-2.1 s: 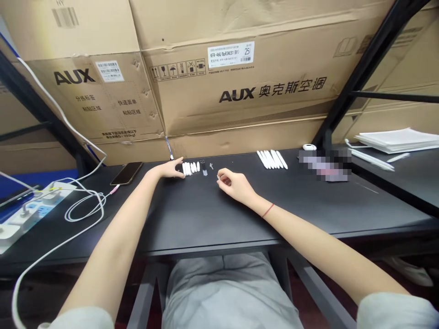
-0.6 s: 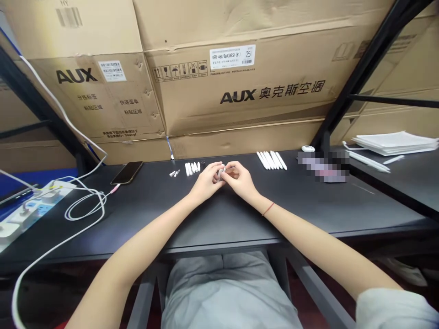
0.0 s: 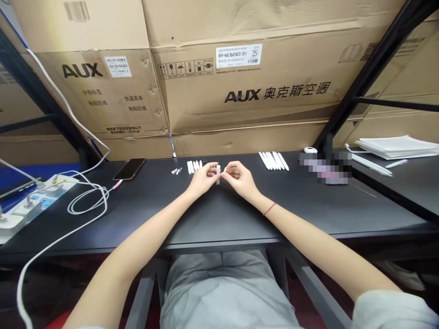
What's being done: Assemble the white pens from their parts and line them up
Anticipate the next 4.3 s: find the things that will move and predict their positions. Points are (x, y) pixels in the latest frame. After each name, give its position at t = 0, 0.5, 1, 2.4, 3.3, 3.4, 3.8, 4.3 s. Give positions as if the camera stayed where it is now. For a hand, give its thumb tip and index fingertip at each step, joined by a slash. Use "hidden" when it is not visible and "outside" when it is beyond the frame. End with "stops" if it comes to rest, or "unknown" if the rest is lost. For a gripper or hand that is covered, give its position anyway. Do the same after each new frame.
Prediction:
white pen rear barrel: (218, 175) (224, 178) (225, 182) (205, 167) (195, 161) (195, 162) (197, 163) (209, 173)
black ink refill: hidden hidden hidden hidden (209, 175) (210, 181) (212, 192) (221, 144)
left hand: (221, 175)/(220, 166) (226, 177)/(230, 176) (228, 176)/(231, 175) (205, 162)/(203, 158) (197, 161)/(196, 156) (197, 161)/(196, 156) (199, 160)/(198, 155) (214, 167)/(214, 164)
right hand: (222, 175)/(227, 172) (230, 167)/(232, 167) (225, 172)/(225, 174) (225, 175)/(224, 171) (213, 185)/(209, 186) (214, 189)/(210, 191) (226, 194)/(218, 198) (218, 150)/(217, 150)

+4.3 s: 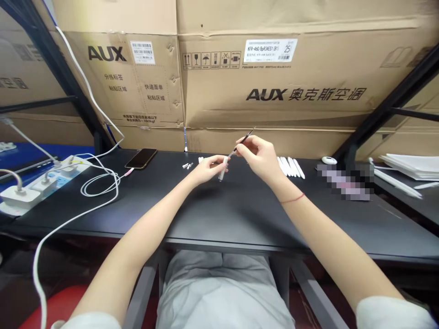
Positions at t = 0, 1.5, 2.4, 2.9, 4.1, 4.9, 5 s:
white pen rear barrel: (224, 170) (212, 161) (219, 165) (207, 156) (206, 161) (220, 167) (220, 167)
black ink refill: (242, 142) (219, 149) (226, 160) (212, 148) (212, 156) (229, 163) (229, 164)
small metal spring: hidden (226, 164) (229, 155) (217, 141) (218, 151) (234, 162) (234, 162)
white pen front barrel: (213, 162) (213, 162) (213, 162) (213, 162) (227, 188) (246, 156) (245, 157)
left hand: (230, 165)/(230, 162) (218, 154)/(220, 160) (221, 162)/(222, 170) (209, 151)/(212, 158) (209, 157)/(211, 165) (225, 167)/(225, 174) (225, 167)/(226, 174)
right hand: (238, 148)/(236, 147) (229, 166)/(224, 166) (234, 149)/(233, 152) (219, 150)/(220, 144) (235, 189)/(225, 189) (247, 153)/(245, 156) (244, 156)/(242, 157)

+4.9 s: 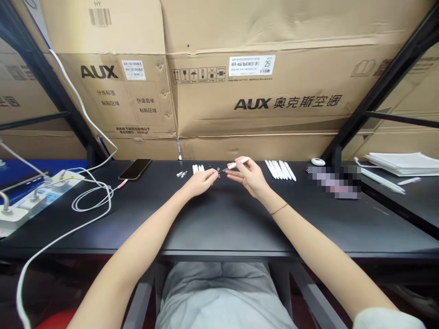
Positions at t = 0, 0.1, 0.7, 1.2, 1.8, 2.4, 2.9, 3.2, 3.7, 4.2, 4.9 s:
white pen rear barrel: (213, 175) (213, 175) (212, 177) (213, 177) (214, 176) (217, 176) (218, 177) (242, 165) (262, 164) (266, 164) (269, 165)
white pen front barrel: (237, 163) (236, 164) (228, 176) (224, 178) (225, 177) (228, 177) (227, 178) (253, 169) (269, 171) (270, 171) (273, 173)
left hand: (218, 174)/(219, 181) (218, 174)/(219, 181) (220, 181)/(216, 180) (219, 181)/(214, 181) (217, 180)/(212, 179) (219, 179)/(213, 179) (220, 180)/(213, 179) (202, 169)/(201, 163) (185, 167)/(186, 167) (178, 170)/(180, 169) (177, 175)/(179, 176)
right hand: (237, 161)/(237, 163) (235, 163)/(234, 164) (227, 177)/(223, 177) (226, 177)/(228, 182) (228, 178)/(230, 184) (230, 174)/(231, 187) (227, 179)/(227, 186) (256, 170)/(257, 177) (268, 172)/(270, 177) (268, 170)/(272, 179) (250, 177)/(251, 184)

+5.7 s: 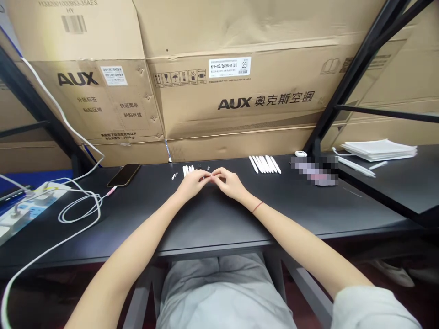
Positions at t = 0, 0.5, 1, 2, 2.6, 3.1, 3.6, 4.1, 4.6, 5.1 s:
small white clicker piece: (210, 175) (212, 176) (211, 176) (211, 173) (211, 174) (213, 177) (212, 177) (216, 171) (218, 169) hidden
white pen rear barrel: (185, 170) (185, 170) (185, 170) (185, 170) (185, 170) (185, 170) (188, 172) (204, 181) (216, 180) (216, 184)
left hand: (211, 179)/(213, 180) (210, 179)/(213, 180) (213, 177)/(207, 179) (214, 175)/(210, 173) (214, 176)/(210, 171) (185, 165)/(189, 166) (186, 179)/(185, 181) (199, 189)/(203, 190) (219, 186)/(220, 182) (221, 179)/(219, 180)
right hand: (212, 179)/(211, 179) (216, 176)/(213, 176) (213, 178)/(213, 178) (211, 179)/(211, 174) (214, 180)/(209, 175) (214, 181)/(213, 178) (214, 182)/(212, 178) (216, 176)/(216, 173) (218, 169)/(222, 168) (216, 174)/(214, 175)

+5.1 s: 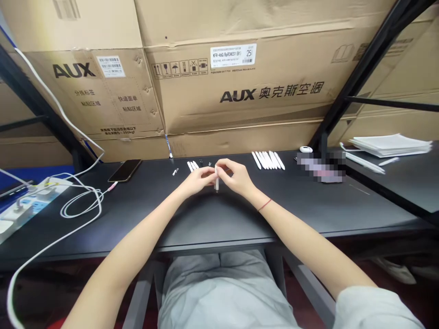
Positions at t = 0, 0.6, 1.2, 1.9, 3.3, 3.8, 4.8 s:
white pen rear barrel: (217, 180) (186, 163) (181, 165) (182, 166) (184, 167) (188, 167) (194, 170)
black ink refill: (203, 167) (203, 167) (202, 170) (206, 190) (190, 150) (198, 158) (204, 165)
small metal spring: (209, 165) (209, 165) (209, 165) (209, 165) (208, 165) (202, 151) (206, 162)
left hand: (222, 176)/(220, 176) (192, 161)/(190, 163) (189, 163)/(186, 164) (191, 164)/(190, 163) (196, 167)/(194, 165) (198, 163)/(200, 167) (202, 168)/(204, 174)
right hand: (217, 169)/(215, 171) (209, 182)/(205, 174) (206, 183)/(201, 180) (224, 191)/(216, 192) (209, 167)/(207, 164) (211, 160)/(216, 154) (210, 157)/(215, 155)

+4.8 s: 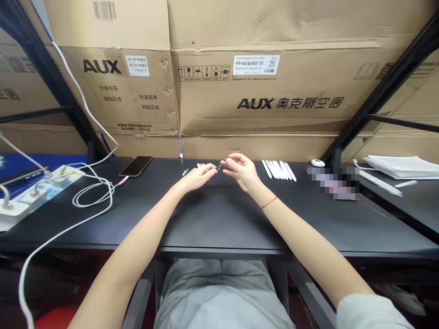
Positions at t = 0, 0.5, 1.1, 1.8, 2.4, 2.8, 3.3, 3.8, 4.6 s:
white pen rear barrel: (212, 172) (192, 159) (190, 158) (206, 172) (214, 174) stops
black ink refill: (218, 167) (197, 152) (194, 151) (213, 168) (220, 171) hidden hidden hidden hidden
small metal spring: (222, 164) (200, 147) (198, 146) (218, 165) (223, 169) hidden hidden hidden hidden
white pen front barrel: (206, 169) (206, 169) (204, 171) (238, 162) (235, 163) (228, 169) (225, 175) stops
left hand: (216, 170)/(217, 176) (196, 156)/(199, 160) (193, 155)/(196, 160) (212, 171)/(212, 178) (218, 174)/(219, 181) (220, 177)/(217, 178) (214, 178)/(216, 178) stops
right hand: (226, 160)/(230, 159) (209, 158)/(208, 155) (205, 181)/(202, 179) (233, 166)/(233, 162) (233, 165)/(233, 161) (228, 172)/(229, 169) (228, 179)/(229, 175) (228, 177)/(230, 182) (227, 179)/(228, 182)

